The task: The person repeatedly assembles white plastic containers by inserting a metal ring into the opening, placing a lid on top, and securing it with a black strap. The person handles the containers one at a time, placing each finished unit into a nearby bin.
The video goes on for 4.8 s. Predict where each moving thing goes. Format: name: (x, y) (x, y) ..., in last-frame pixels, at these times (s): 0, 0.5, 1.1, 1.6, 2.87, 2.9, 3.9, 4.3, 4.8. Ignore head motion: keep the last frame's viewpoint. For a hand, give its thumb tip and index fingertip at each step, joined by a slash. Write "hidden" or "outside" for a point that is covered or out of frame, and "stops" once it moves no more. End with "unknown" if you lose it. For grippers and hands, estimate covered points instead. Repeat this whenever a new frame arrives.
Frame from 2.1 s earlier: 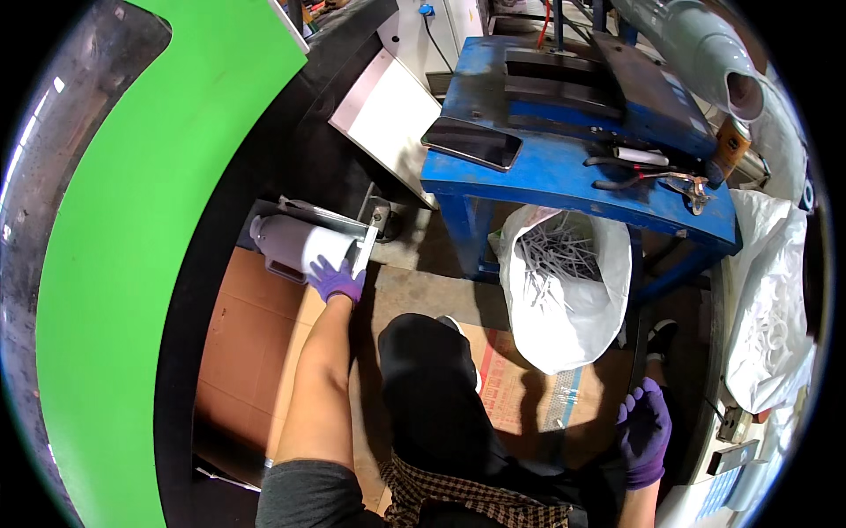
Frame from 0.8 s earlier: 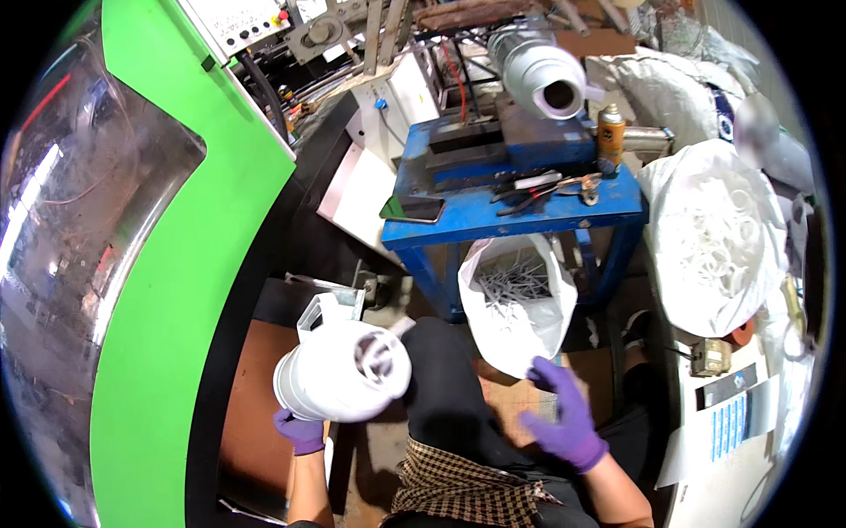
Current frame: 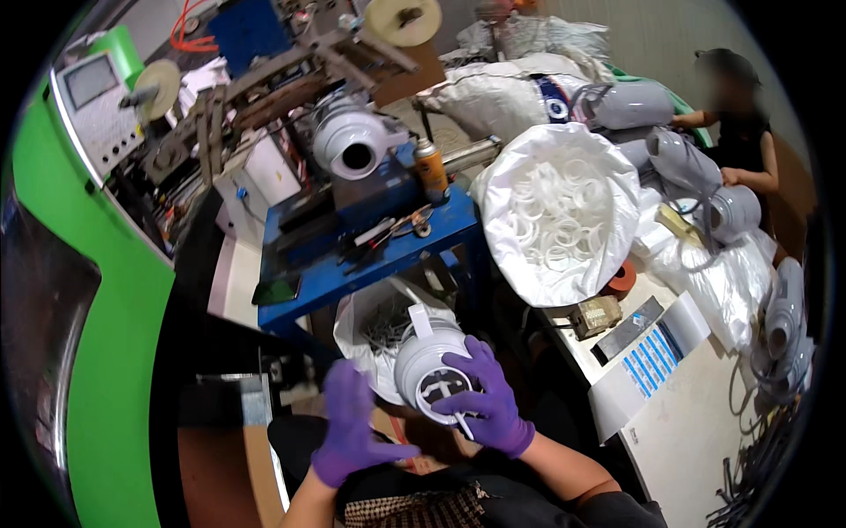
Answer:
white plastic flask shell with side handle: (432, 363) (405, 383) (363, 353) (376, 339) (380, 338) (381, 336) (383, 358) (382, 360) (366, 356)
white plastic sprue: (453, 407) (397, 382) (436, 365) (400, 359) (452, 380) (451, 377) hidden hidden hidden
small trimming knife: hidden hidden hidden hidden hidden hidden (477, 371) (413, 372) hidden
left hand: (416, 442)/(368, 372) (415, 400)/(392, 360) (431, 390)/(422, 360) (412, 362)/(392, 336) (432, 371)/(441, 356) (434, 370)/(442, 355) (422, 379)/(401, 343) (428, 383)/(407, 346) (433, 377)/(424, 350)
right hand: (448, 412)/(439, 405) (464, 407)/(454, 360) (421, 407)/(415, 390) (458, 377)/(431, 358) (447, 396)/(445, 398) (446, 398)/(444, 403) (471, 385)/(487, 382) (423, 393)/(410, 375) (440, 378)/(438, 374)

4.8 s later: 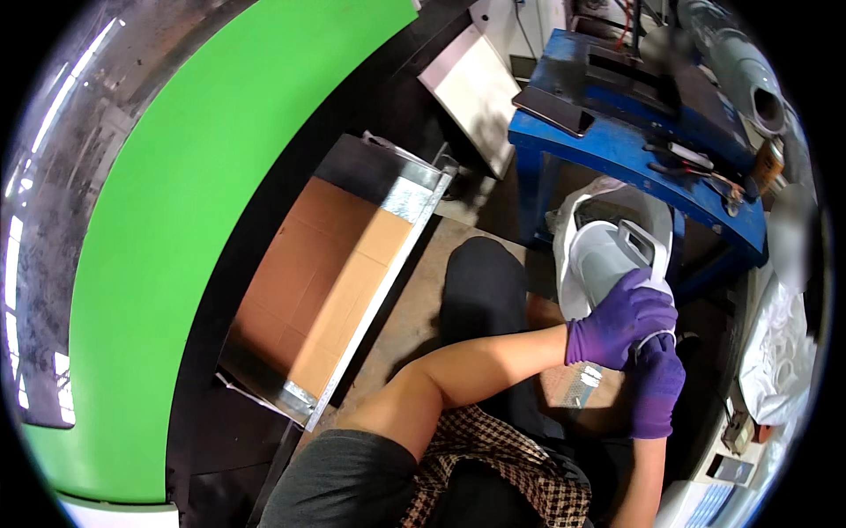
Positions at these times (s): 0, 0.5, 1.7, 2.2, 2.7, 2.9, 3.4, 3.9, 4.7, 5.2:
white plastic flask shell with side handle: (611, 268) (656, 328) (728, 372) (724, 375) (727, 352) (729, 295) (566, 154) (769, 101) (727, 50) (727, 50)
white plastic flask shell with printed logo: (734, 66) (734, 66) (734, 66) (734, 66) (734, 66) (734, 66) (752, 84) (650, 412) (624, 416) (626, 390)
small blue and white sticker: hidden hidden hidden (766, 352) (772, 298) (773, 269) hidden hidden hidden hidden
left hand: (643, 350)/(670, 325) (625, 394)/(650, 354) (622, 431)/(634, 457) (618, 428)/(629, 459) (618, 420)/(665, 378) (614, 368)/(643, 304) (482, 268)/(480, 216) unknown
right hand: (640, 352)/(641, 347) (626, 398)/(629, 385) (698, 502)/(704, 504) (772, 350)/(770, 360) (770, 303)/(774, 309) (791, 244)/(790, 250) (753, 156)/(768, 146) (628, 423)/(652, 425) (762, 375)/(786, 365) unknown

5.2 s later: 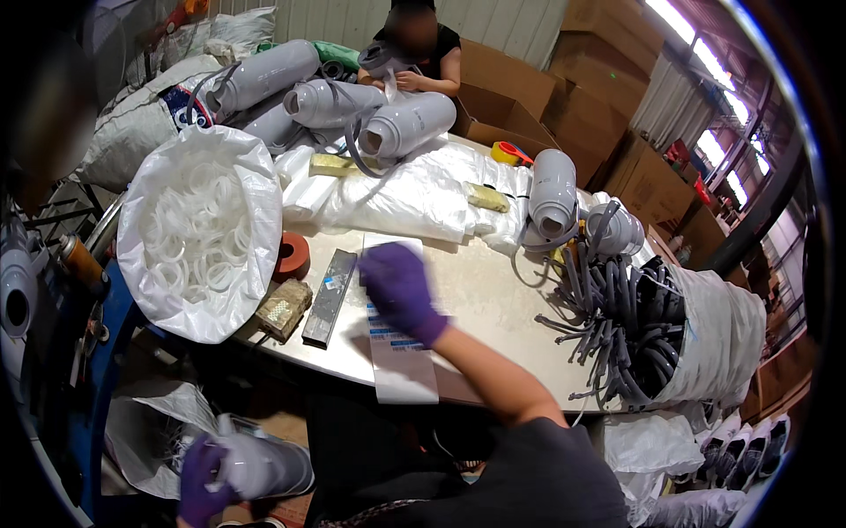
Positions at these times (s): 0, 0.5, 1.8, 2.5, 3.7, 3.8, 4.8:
white plastic flask shell with printed logo: (258, 466) (228, 473) (218, 501) (224, 506) (207, 519) (206, 516) (217, 512)
grey plastic carrying strap: hidden (554, 259) (85, 381) (94, 390) (66, 404) (76, 408) (81, 395)
left hand: (239, 487)/(223, 455) (128, 426)/(130, 410) (117, 463)/(113, 441) (128, 454)/(127, 441) (92, 454)/(130, 440) (100, 449)/(133, 439) (120, 451)/(133, 447)
right hand: (365, 278)/(355, 262) (552, 276)/(558, 255) (156, 373)/(143, 376) (168, 377)/(145, 379) (132, 383)/(109, 399) (114, 403)/(109, 409) (102, 386)/(96, 416)

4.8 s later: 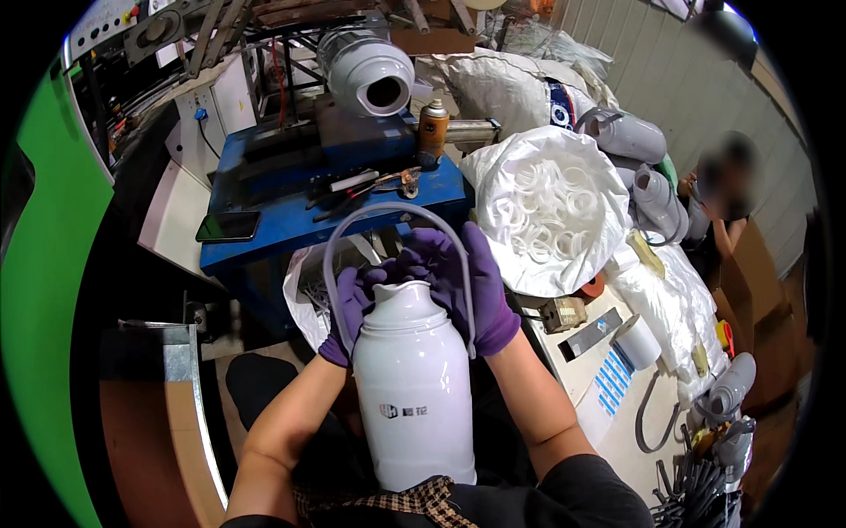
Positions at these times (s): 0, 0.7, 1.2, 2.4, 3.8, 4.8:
white plastic flask shell with printed logo: (412, 389) (584, 282) (382, 478) hidden (510, 315) hidden
grey plastic carrying strap: (395, 207) (714, 294) (345, 490) hidden hidden hidden
left hand: (349, 268)/(376, 280) (396, 334)/(409, 319) (423, 476)/(392, 397) (133, 504)/(137, 506) (287, 411)/(276, 350) (196, 429)/(189, 426)
right hand: (456, 230)/(421, 237) (678, 335)/(676, 312) (415, 490)/(416, 356) (359, 429)/(349, 423) (581, 367)/(586, 346) (499, 304)/(485, 289)

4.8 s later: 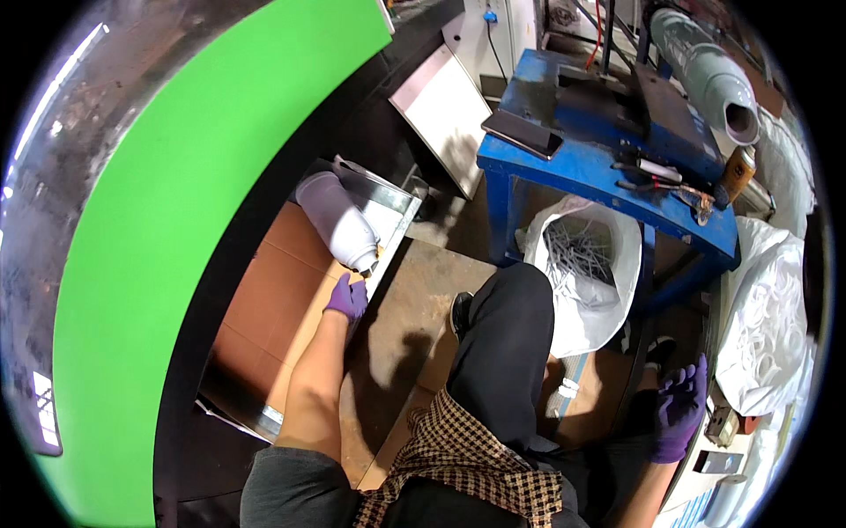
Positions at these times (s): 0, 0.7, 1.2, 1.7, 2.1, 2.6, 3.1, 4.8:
white plastic flask shell with side handle: (336, 219) (336, 219) (357, 241) (369, 244) stops
left hand: (353, 285)/(347, 278) (276, 260)/(280, 261) (329, 287)/(335, 295) (407, 437)/(410, 422) (486, 392)/(493, 381) (669, 455)/(689, 436) outside/(582, 527) (338, 281)/(343, 283)
right hand: (697, 374)/(697, 352) (686, 390)/(684, 373) (620, 412)/(619, 396) (547, 506)/(538, 471) (576, 522)/(564, 506) outside outside (531, 433)/(527, 427)

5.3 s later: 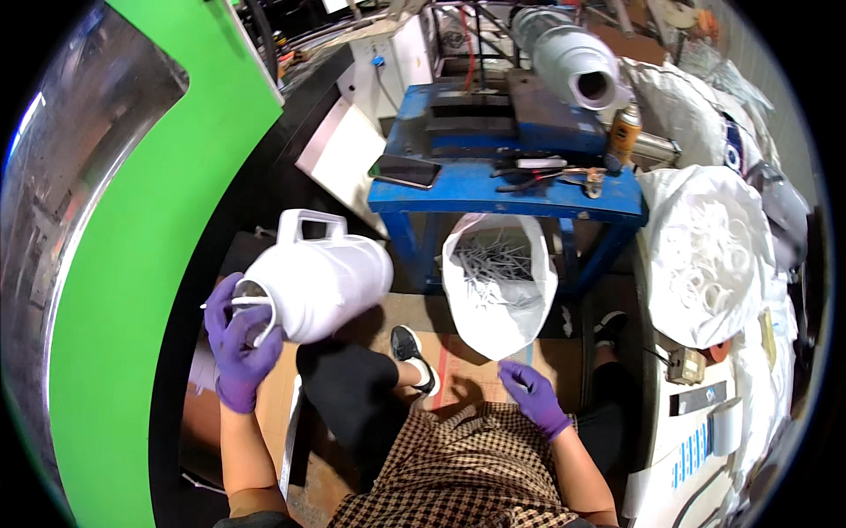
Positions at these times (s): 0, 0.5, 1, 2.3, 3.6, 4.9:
white plastic flask shell with side handle: (317, 284) (504, 365) (494, 374) (502, 307) (483, 279) (497, 309)
white plastic sprue: (235, 302) (465, 321) (448, 347) (542, 354) hidden hidden
left hand: (273, 332)/(262, 318) (512, 354)/(517, 348) (515, 411)/(483, 292) (549, 356)/(558, 329) (514, 309)/(507, 264) (543, 351)/(556, 318)
right hand: (506, 383)/(503, 366) (562, 370)/(548, 368) (524, 395)/(531, 379) (523, 384)/(533, 359) (486, 470)/(475, 449) (534, 352)/(534, 347)

